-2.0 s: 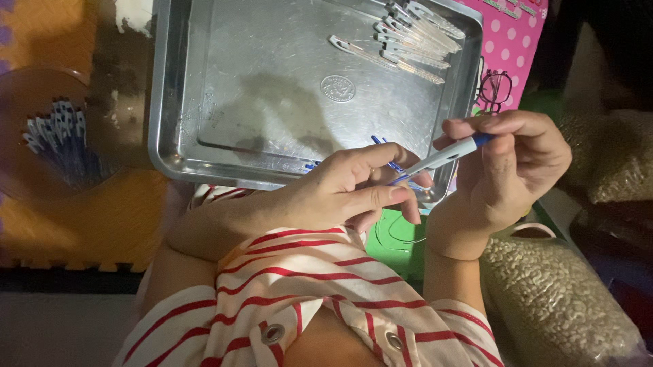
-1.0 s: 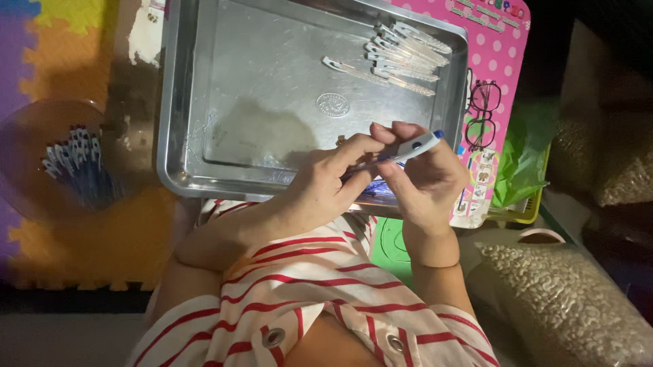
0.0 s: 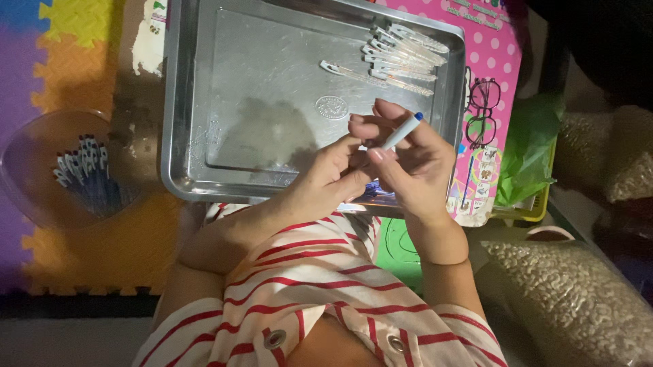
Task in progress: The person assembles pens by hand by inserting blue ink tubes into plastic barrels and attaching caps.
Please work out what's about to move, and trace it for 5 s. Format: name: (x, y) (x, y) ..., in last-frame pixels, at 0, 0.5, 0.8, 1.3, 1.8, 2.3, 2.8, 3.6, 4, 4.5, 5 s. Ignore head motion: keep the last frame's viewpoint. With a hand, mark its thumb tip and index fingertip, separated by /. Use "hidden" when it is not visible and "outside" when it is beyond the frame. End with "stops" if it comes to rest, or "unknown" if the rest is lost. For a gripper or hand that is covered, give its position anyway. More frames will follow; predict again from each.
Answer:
white and clear pen with blue button: (388, 144) (327, 137) (9, 80) hidden hidden hidden hidden hidden hidden hidden hidden
thin blue ink tube: hidden hidden hidden hidden hidden hidden hidden hidden hidden (447, 182) (415, 178)
left hand: (379, 171)/(390, 153) (330, 153)/(335, 124) (9, 138)/(28, 97) (92, 156)/(75, 141) (159, 77)/(144, 52) (268, 111)/(264, 112) (246, 107)/(243, 110) (263, 120)/(264, 117) (279, 139)/(284, 132) (345, 183)/(347, 171) (351, 183)/(355, 174)
right hand: (367, 151)/(382, 103) (422, 171)/(441, 88) (480, 160)/(491, 130) (491, 167)/(493, 150) (390, 150)/(389, 135) (347, 79)/(344, 61) (387, 152)/(382, 148) (385, 153)/(388, 141) (376, 164)/(382, 162) (460, 181)/(463, 179) (430, 175)/(430, 175)

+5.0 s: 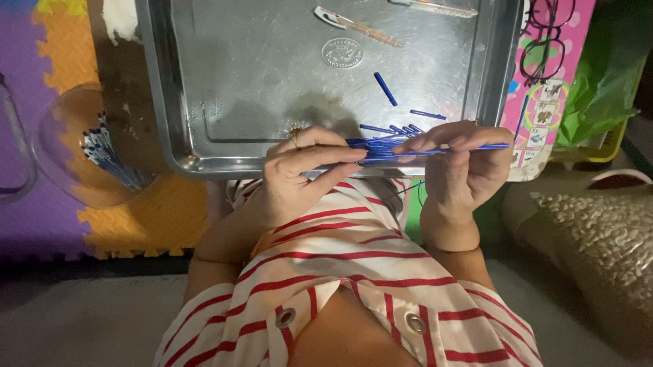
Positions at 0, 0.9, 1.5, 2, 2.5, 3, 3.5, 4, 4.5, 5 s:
clear pen barrel with white top: (358, 26) (358, 26) (358, 26) (358, 26) (324, 20) (289, 121) (323, 158) (331, 151) (320, 150) (298, 143)
short blue pen plunger: (386, 89) (386, 89) (386, 89) (386, 89) (386, 89) (386, 89) (386, 89) (386, 89) (386, 89) (389, 111)
thin blue ink tube: hidden hidden hidden (372, 138) (416, 127) (414, 122) (407, 132) (421, 129) hidden hidden
left hand: (358, 162)/(361, 152) (351, 146)/(357, 143) (353, 148)/(357, 142) (388, 148)/(393, 119) (326, 26)/(328, 14) (280, 81)/(295, 50) (353, 151)/(373, 132) (327, 153)/(359, 123) (331, 163)/(338, 138) (313, 148)/(322, 113)
right hand: (459, 148)/(460, 147) (424, 201)/(414, 181) (428, 138)/(418, 133) (404, 135)/(395, 129) (438, 124)/(432, 117) (449, 114)/(439, 104) (452, 118)/(440, 110) (450, 126)/(448, 117) (346, 174)/(332, 137) (377, 96)/(379, 89)

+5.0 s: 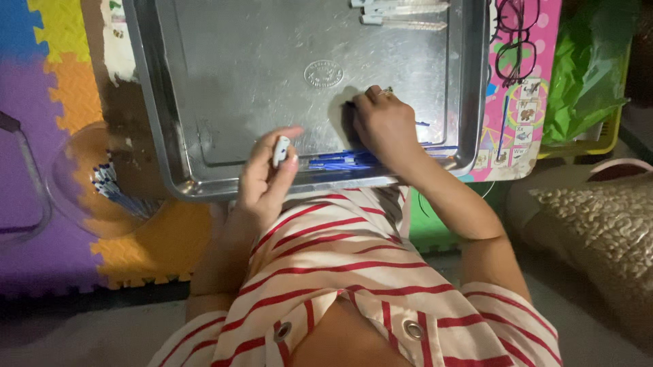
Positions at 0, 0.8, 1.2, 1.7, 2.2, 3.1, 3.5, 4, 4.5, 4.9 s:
clear pen barrel with white top: (279, 158) (298, 171) (305, 184) (306, 199) (319, 190) (324, 181) (327, 173) (329, 176) (331, 175) (335, 177)
short blue pen plunger: (366, 124) (373, 163) (403, 178) (390, 169) (377, 155) (384, 146) (386, 137) (392, 139) (398, 140) (413, 142)
left hand: (295, 162)/(301, 129) (342, 170)/(341, 167) (342, 198)/(350, 167) (330, 202)/(355, 193) (344, 197)/(369, 175) (349, 201)/(372, 173) (349, 188)/(373, 180) (350, 190)/(375, 183) (350, 189)/(380, 180) (348, 192)/(383, 182)
right hand: (359, 109)/(360, 102) (399, 163)/(395, 151) (437, 175)/(434, 165) (416, 166)/(423, 156) (384, 145)/(393, 134) (381, 145)/(386, 132) (405, 144)/(397, 126) (394, 144)/(400, 133) (399, 140)/(403, 131) (414, 145)/(413, 130)

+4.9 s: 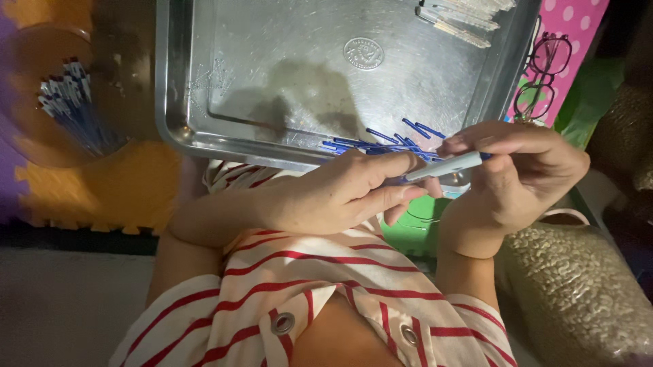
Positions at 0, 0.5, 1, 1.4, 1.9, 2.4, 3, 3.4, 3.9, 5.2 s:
clear pen barrel with white top: (418, 174) (421, 176) (419, 174) (418, 175) (417, 174) (419, 171) (410, 151) (418, 156) (420, 149) (443, 124)
short blue pen plunger: (486, 156) (494, 157) (488, 155) (492, 156) (496, 153) (493, 148) (461, 123) (458, 137) (465, 124) (514, 93)
left hand: (409, 191)/(441, 189) (411, 190)/(438, 196) (411, 189)/(437, 194) (412, 192)/(434, 198) (412, 193)/(434, 196) (416, 189)/(429, 197) (400, 168)/(404, 174) (398, 169)/(388, 188) (396, 181)/(387, 179) (294, 122)/(301, 113)
right hand: (493, 160)/(484, 144) (504, 161)/(503, 145) (493, 158)/(487, 141) (501, 158)/(488, 139) (511, 160)/(504, 135) (507, 155)/(498, 133) (386, 155)/(394, 132) (489, 126)/(422, 133) (407, 155)/(413, 98) (452, 112)/(434, 97)

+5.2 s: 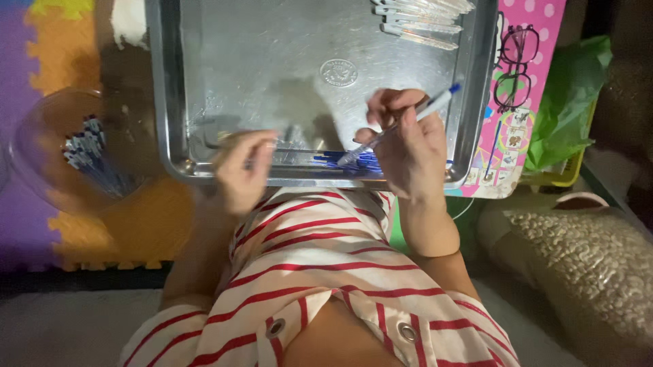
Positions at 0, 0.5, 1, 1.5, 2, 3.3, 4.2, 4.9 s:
clear pen barrel with white top: (400, 124) (84, 104) hidden hidden hidden hidden hidden hidden
thin blue ink tube: hidden hidden hidden hidden hidden (404, 177) (373, 169) (434, 150)
left hand: (277, 142)/(281, 134) (104, 134)/(102, 143) (111, 165)/(76, 163) (170, 138)/(165, 126) (234, 121)/(233, 119) (317, 184)/(325, 176) (346, 171)/(345, 164) (389, 44)/(386, 23)
right hand: (404, 113)/(389, 103) (415, 136)/(411, 99) (421, 138)/(416, 133) (372, 149)/(366, 149) (389, 146)/(385, 144) (397, 177)/(405, 173) (403, 179)/(381, 161) (452, 152)/(449, 143)

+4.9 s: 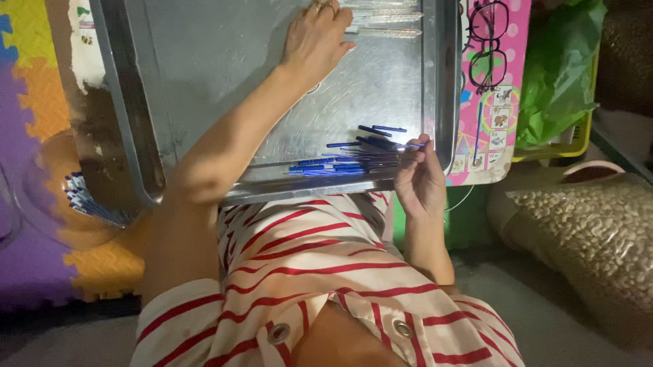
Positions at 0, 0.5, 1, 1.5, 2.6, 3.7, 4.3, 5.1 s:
thin blue ink tube: (410, 146) (399, 149) (390, 144) (378, 154) hidden hidden hidden hidden
clear pen barrel with white top: hidden (240, 57) (296, 183) (304, 191) (261, 171) (295, 203) (308, 199) (318, 202)
left hand: (351, 45)/(343, 26) (253, 61)/(238, 42) (301, 192)/(312, 157) (309, 195)/(320, 164) (260, 174)/(267, 155) (309, 203)/(320, 182) (317, 207)/(328, 179) (322, 207)/(332, 187)
right hand: (429, 146)/(424, 137) (420, 144)/(414, 137) (416, 135)/(406, 126) (406, 141)/(398, 138) (365, 148)/(356, 142) (380, 176)/(394, 158) (359, 172)/(370, 159) (360, 187)/(371, 175)

